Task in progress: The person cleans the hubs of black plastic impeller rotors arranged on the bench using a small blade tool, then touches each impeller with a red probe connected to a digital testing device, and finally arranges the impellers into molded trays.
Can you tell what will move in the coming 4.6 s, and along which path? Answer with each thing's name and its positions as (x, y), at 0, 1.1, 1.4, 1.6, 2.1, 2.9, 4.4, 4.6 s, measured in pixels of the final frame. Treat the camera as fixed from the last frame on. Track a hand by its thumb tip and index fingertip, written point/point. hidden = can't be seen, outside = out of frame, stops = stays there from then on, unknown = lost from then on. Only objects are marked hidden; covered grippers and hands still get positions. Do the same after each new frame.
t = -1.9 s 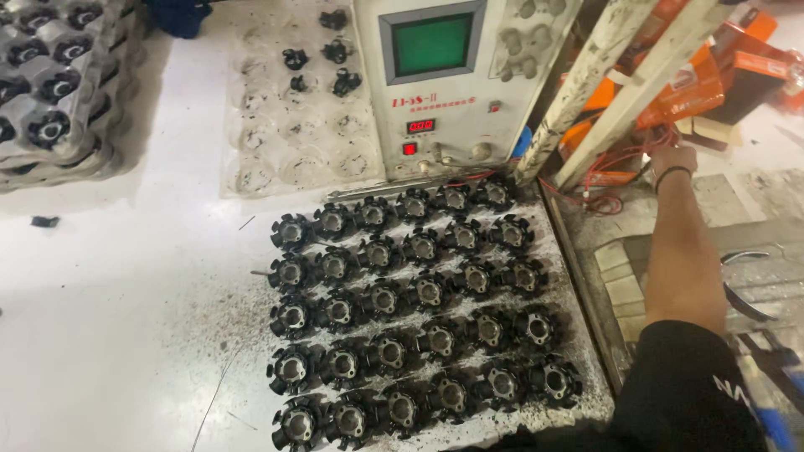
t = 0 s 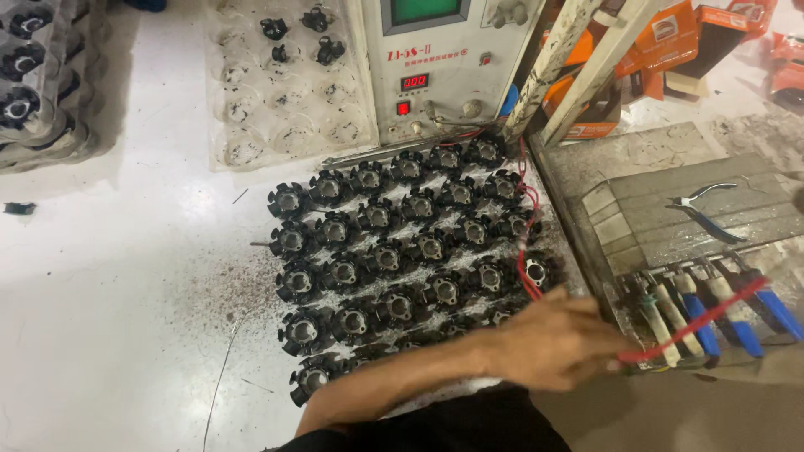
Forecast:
white test probe with red cable: (741, 295) (714, 316) (667, 305) (634, 304) (624, 319) (625, 307) (564, 222) (561, 219)
left hand: (603, 381)/(635, 360) outside outside outside (577, 451)/(579, 447) (580, 451)/(589, 450) (588, 440)/(618, 430) (598, 440)/(631, 420)

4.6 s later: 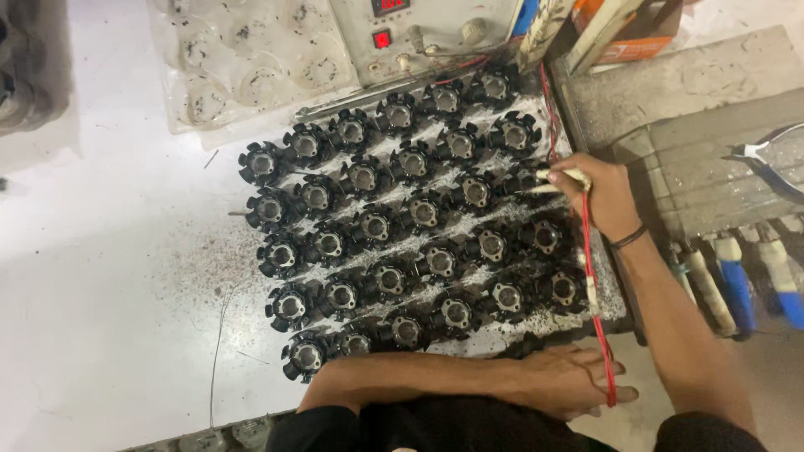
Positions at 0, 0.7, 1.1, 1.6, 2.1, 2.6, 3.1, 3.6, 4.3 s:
white test probe with red cable: (579, 178) (567, 103) (565, 112) (547, 66) (542, 61) (535, 63) (536, 61) (493, 84) (503, 120)
left hand: (598, 417)/(637, 401) (612, 405)/(633, 363) (606, 398)/(625, 360) (604, 386)/(606, 341) (599, 383)/(602, 336) (599, 382)/(605, 331) (596, 375)/(604, 327) (601, 397)/(621, 339) (595, 414)/(632, 373)
right hand: (551, 175)/(556, 165) (537, 108)/(542, 99) (536, 119)/(539, 111) (521, 72)/(526, 64) (512, 67)/(517, 57) (507, 69)/(514, 60) (506, 69)/(511, 58) (468, 91)/(471, 81) (477, 130)/(476, 122)

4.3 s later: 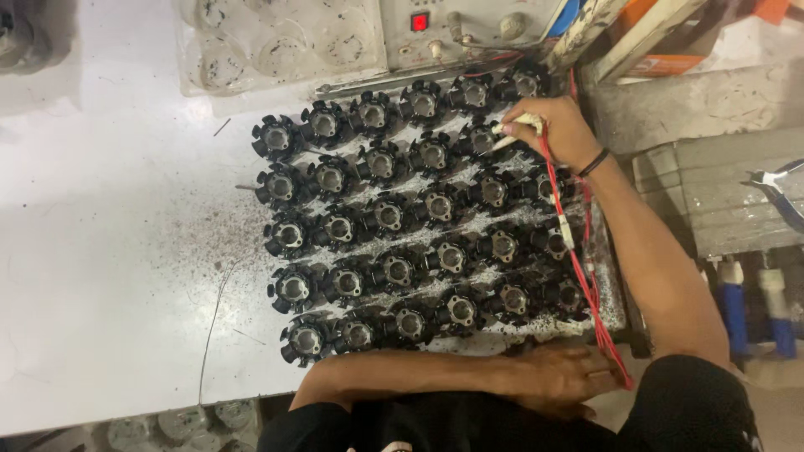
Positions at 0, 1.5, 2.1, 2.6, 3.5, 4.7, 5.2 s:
white test probe with red cable: (533, 122) (551, 248) (566, 310) (505, 318) (486, 258) (464, 133) (457, 84)
left hand: (589, 420)/(629, 383) (566, 431)/(581, 427) (551, 447)/(563, 439) outside/(572, 448) (570, 444)/(591, 434) (583, 400)/(609, 366) (585, 385)/(594, 337)
right hand: (504, 129)/(504, 120) (523, 245)/(527, 236) (537, 309)/(534, 297) (478, 316)/(476, 307) (467, 255)/(466, 245) (445, 136)/(446, 129) (432, 93)/(434, 83)

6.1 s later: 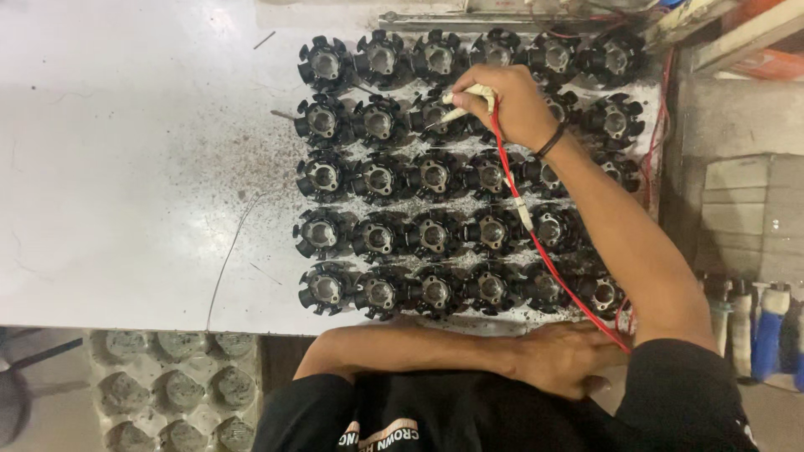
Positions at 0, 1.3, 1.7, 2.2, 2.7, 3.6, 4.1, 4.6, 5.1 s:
white test probe with red cable: (484, 94) (496, 202) (475, 171) (478, 169) (475, 168) (474, 179) (467, 177) stops
left hand: (602, 391)/(636, 360) (579, 436)/(588, 415) (588, 402)/(607, 383) (569, 404)/(609, 381) (566, 386)/(604, 377) (573, 381)/(606, 371) (567, 385)/(598, 369) stops
right hand: (453, 98)/(454, 89) (467, 201)/(467, 192) (450, 172)/(451, 165) (452, 176)/(455, 166) (451, 173)/(452, 163) (451, 187)/(448, 172) (447, 191)/(445, 172) (447, 184)/(446, 171) (445, 184)/(445, 171)

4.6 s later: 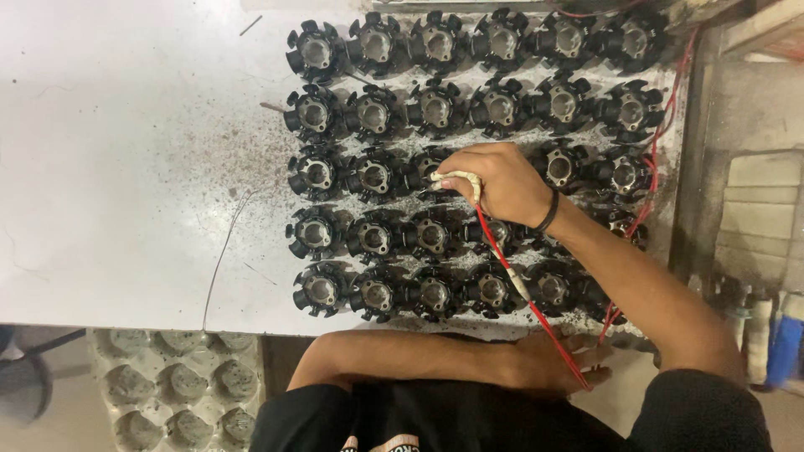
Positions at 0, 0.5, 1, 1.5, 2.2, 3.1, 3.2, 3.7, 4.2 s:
white test probe with red cable: (469, 178) (465, 175) (443, 193) (462, 185) (446, 196) (456, 183) (456, 180) (466, 184) (465, 179)

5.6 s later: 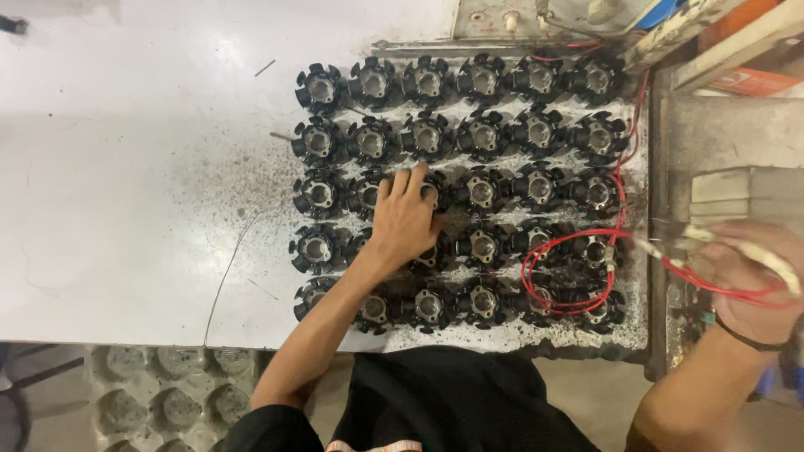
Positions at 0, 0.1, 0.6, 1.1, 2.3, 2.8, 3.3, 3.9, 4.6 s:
white test probe with red cable: (751, 255) (702, 253) (461, 260) (477, 313) (410, 321) (418, 265) (399, 262) (408, 190) (417, 129)
black plastic impeller rotor: (426, 193) (425, 192) (189, 252) stops
left hand: (445, 214)/(428, 197) (439, 200)/(422, 191) (214, 244)/(188, 251) (222, 255)/(188, 258) (222, 255)/(180, 257) (221, 254)/(159, 246) (221, 254)/(154, 243) stops
right hand: (708, 250)/(725, 242) (650, 255)/(660, 239) (440, 261)/(438, 250) (451, 306)/(440, 296) (394, 324)/(381, 314) (391, 275)/(378, 263) (382, 260)/(371, 252) (382, 199)/(375, 190) (388, 142)/(381, 132)

